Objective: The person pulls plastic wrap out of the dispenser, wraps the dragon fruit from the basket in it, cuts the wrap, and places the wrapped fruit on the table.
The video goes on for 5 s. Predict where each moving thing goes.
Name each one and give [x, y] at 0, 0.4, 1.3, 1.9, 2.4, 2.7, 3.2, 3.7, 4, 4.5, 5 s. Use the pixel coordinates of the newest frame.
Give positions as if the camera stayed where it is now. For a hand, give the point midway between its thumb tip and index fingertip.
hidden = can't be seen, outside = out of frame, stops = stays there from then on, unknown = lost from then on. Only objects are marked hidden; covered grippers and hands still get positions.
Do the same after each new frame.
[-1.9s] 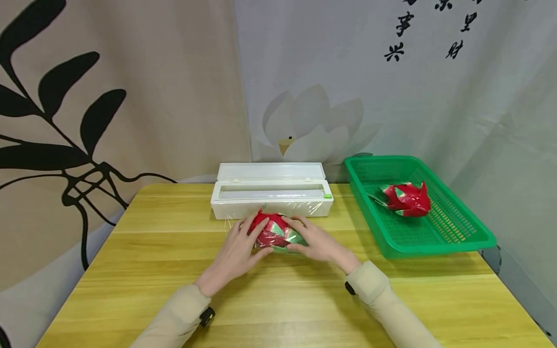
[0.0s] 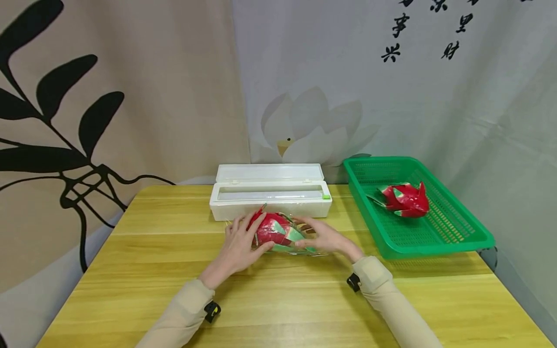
left hand: [265, 226] [267, 224] [268, 224] [270, 218] [292, 199] [312, 196] [317, 198] [323, 206] [321, 203] [320, 203] [314, 202]
right hand: [288, 229] [298, 215] [295, 221] [316, 194] stops

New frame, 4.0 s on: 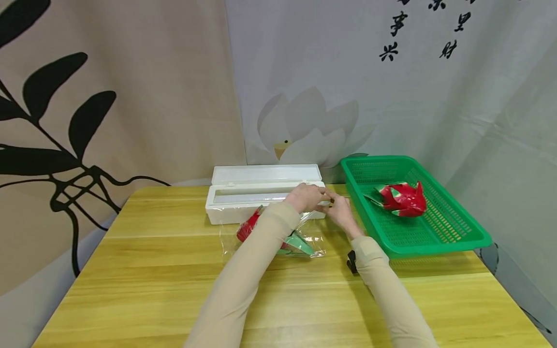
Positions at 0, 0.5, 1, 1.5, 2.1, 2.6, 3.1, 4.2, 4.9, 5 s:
left hand: [319, 204] [317, 203] [312, 203] [312, 202] [300, 200] [286, 200] [269, 204] [216, 205] [213, 205] [211, 204]

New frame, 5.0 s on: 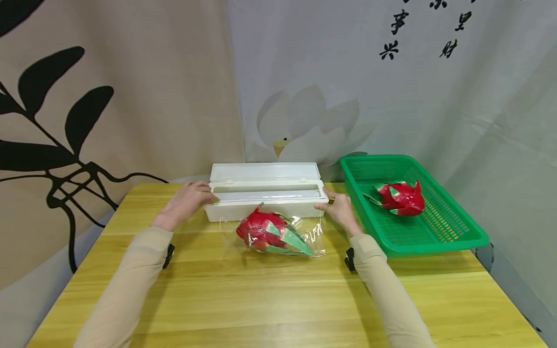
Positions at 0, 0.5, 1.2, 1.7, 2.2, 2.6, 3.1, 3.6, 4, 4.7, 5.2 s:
red dragon fruit: [269, 233] [269, 233] [269, 233] [269, 233] [269, 233] [269, 234] [271, 230] [269, 245] stops
sheet of clear plastic wrap: [274, 234] [274, 234] [273, 232] [273, 231] [273, 235] [272, 236] [272, 233] [271, 247] [271, 248] stops
left hand: [209, 202] [207, 202] [220, 205] [222, 212] [234, 225] [239, 235] [238, 227] [237, 230] [237, 238] [235, 241] [233, 246]
right hand: [315, 196] [314, 196] [312, 198] [309, 208] [295, 233] [288, 243] [290, 236] [291, 238] [296, 238] [297, 239] [302, 242]

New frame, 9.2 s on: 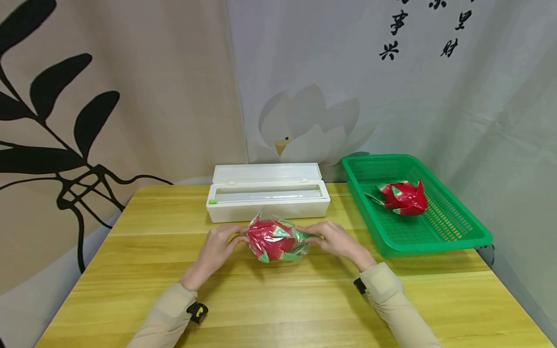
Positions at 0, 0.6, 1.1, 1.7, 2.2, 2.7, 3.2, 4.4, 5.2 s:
red dragon fruit: [276, 240] [276, 249] [277, 250] [278, 250] [279, 250] [282, 250] [286, 249] [259, 250] [198, 244]
sheet of clear plastic wrap: [278, 240] [278, 249] [280, 250] [280, 250] [281, 250] [285, 250] [290, 249] [263, 249] [203, 244]
left hand: [244, 234] [245, 238] [245, 238] [246, 239] [256, 238] [279, 248] [287, 250] [255, 246] [198, 240]
right hand: [296, 235] [295, 238] [305, 227] [292, 244] [291, 247] [298, 239] [353, 204] stops

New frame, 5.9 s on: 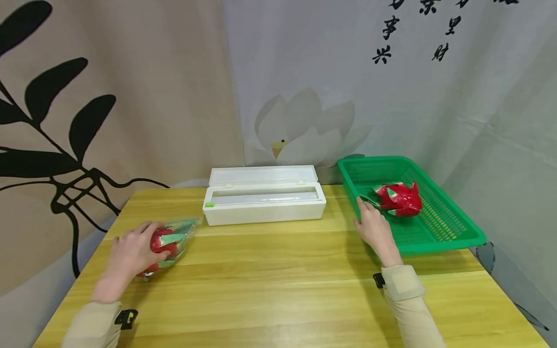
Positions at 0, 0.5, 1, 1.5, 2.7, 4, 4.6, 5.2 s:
red dragon fruit: [164, 246] [138, 242] [128, 241] [123, 242] [117, 244] stops
sheet of clear plastic wrap: [168, 245] [142, 240] [131, 239] [123, 242] [116, 243] stops
left hand: [163, 238] [137, 233] [131, 227] [129, 213] [215, 198] [215, 194] stops
right hand: [351, 207] [351, 207] [351, 207] [349, 205] [304, 192] stops

